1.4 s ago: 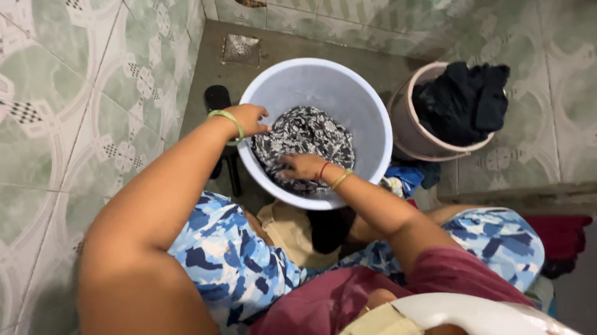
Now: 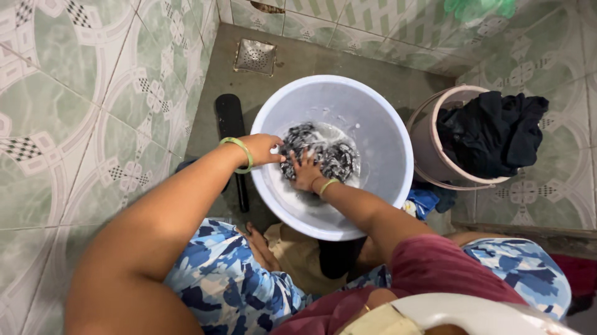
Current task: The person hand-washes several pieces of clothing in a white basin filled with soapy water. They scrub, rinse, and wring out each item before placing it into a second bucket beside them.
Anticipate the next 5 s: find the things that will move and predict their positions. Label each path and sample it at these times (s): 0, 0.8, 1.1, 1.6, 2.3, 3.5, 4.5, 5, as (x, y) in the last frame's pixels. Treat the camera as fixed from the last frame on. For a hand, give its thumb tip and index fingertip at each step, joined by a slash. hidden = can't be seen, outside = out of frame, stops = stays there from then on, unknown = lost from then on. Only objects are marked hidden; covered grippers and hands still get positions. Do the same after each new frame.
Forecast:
black and white patterned garment: (319, 156) (316, 161) (301, 159) (304, 164) (311, 172) (308, 158) (303, 165) (306, 167)
right hand: (289, 182)/(293, 153) (291, 176)/(292, 159) (310, 142)/(312, 139) (288, 169)/(288, 167) (294, 182)/(287, 161) (296, 154)/(318, 133) (287, 181)/(293, 158) (318, 156)/(309, 133)

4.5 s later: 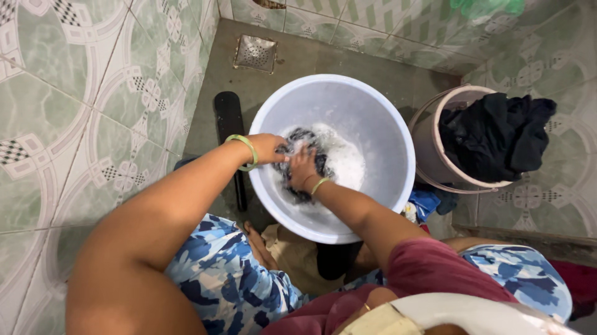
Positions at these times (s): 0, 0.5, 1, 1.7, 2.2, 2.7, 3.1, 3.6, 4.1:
black and white patterned garment: (304, 163) (307, 164) (306, 168) (341, 140) (354, 156) (340, 165) (334, 161) (328, 161) (411, 162)
left hand: (286, 161)/(285, 145) (287, 160)/(286, 142) (287, 158)/(284, 140) (309, 98)/(351, 115) (353, 148)/(348, 129) (334, 143)/(322, 120) (325, 135)/(321, 130) (322, 130)/(321, 126) (329, 147)/(320, 131)
right hand: (288, 179)/(294, 155) (318, 154)/(309, 130) (305, 171)/(305, 150) (347, 173)/(364, 125) (362, 142)/(331, 134) (383, 155)/(351, 141) (347, 159)/(341, 148) (343, 157)/(335, 147) (410, 165)/(425, 129)

